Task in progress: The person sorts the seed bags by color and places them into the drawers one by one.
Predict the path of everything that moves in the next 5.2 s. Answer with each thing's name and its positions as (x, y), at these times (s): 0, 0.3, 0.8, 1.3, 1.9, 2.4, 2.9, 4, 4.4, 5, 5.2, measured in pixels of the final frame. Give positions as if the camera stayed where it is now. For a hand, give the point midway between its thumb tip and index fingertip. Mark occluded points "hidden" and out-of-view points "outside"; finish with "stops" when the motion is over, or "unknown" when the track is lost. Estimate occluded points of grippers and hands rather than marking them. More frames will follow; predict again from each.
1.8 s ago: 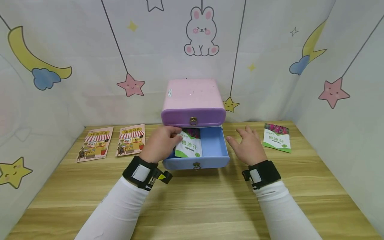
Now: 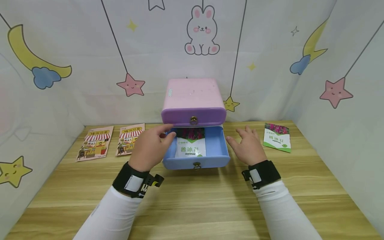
left hand: (173, 129) (164, 128) (155, 127) (150, 128) (147, 131) (149, 135) unknown

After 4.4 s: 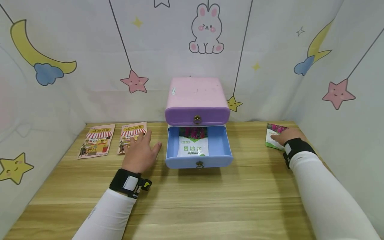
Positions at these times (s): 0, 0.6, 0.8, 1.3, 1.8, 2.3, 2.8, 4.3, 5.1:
green and white flower seed bag: (278, 137) (277, 137) (277, 136) (275, 135) (276, 134) (274, 130) (272, 123) (259, 100) (247, 104)
right hand: (274, 137) (274, 140) (273, 141) (272, 141) (274, 142) (276, 137) (271, 130) (265, 111) (253, 115)

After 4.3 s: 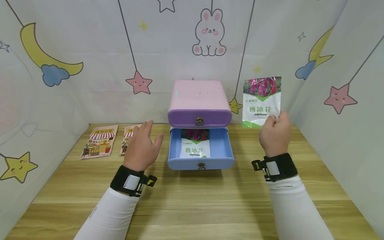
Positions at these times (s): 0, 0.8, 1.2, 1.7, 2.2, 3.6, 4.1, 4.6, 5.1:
green and white flower seed bag: (262, 102) (250, 106) (232, 112) (219, 116) (209, 123) (197, 130) (195, 130) (194, 129) (191, 128)
left hand: (155, 126) (165, 119) (168, 120) (177, 121) (184, 124) (187, 130) (185, 129) (182, 128) (180, 126)
right hand: (268, 114) (256, 117) (240, 121) (228, 125) (218, 130) (204, 140) (206, 138) (210, 137) (216, 133)

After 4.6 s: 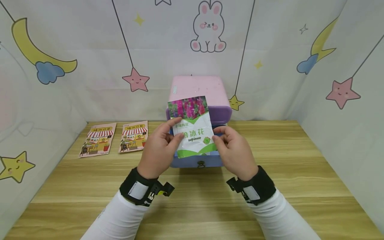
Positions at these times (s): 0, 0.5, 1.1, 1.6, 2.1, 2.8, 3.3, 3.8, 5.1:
green and white flower seed bag: (192, 127) (190, 126) (189, 126) (189, 129) (190, 133) (192, 141) (192, 148) (191, 151) (193, 144)
left hand: (181, 126) (178, 124) (176, 124) (177, 126) (179, 129) (181, 135) (182, 139) (181, 141) (183, 136)
right hand: (209, 135) (215, 131) (234, 121) stops

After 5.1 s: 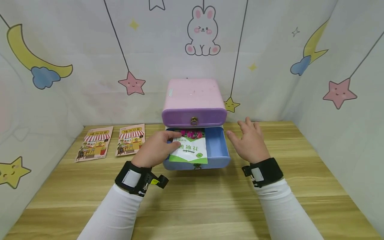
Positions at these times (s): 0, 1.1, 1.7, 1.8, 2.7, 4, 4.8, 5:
left hand: (179, 138) (179, 134) (180, 134) (181, 134) (181, 134) (174, 128) (160, 118) (161, 116)

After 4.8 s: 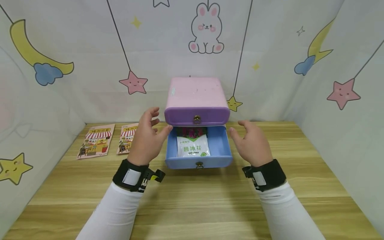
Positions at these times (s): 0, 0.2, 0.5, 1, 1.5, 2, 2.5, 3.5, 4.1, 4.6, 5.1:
left hand: (163, 116) (164, 114) (167, 114) (171, 110) (173, 110) (170, 110) stops
right hand: (230, 125) (230, 127) (222, 135) (199, 164) (191, 181) (191, 175) (192, 170) (190, 167) stops

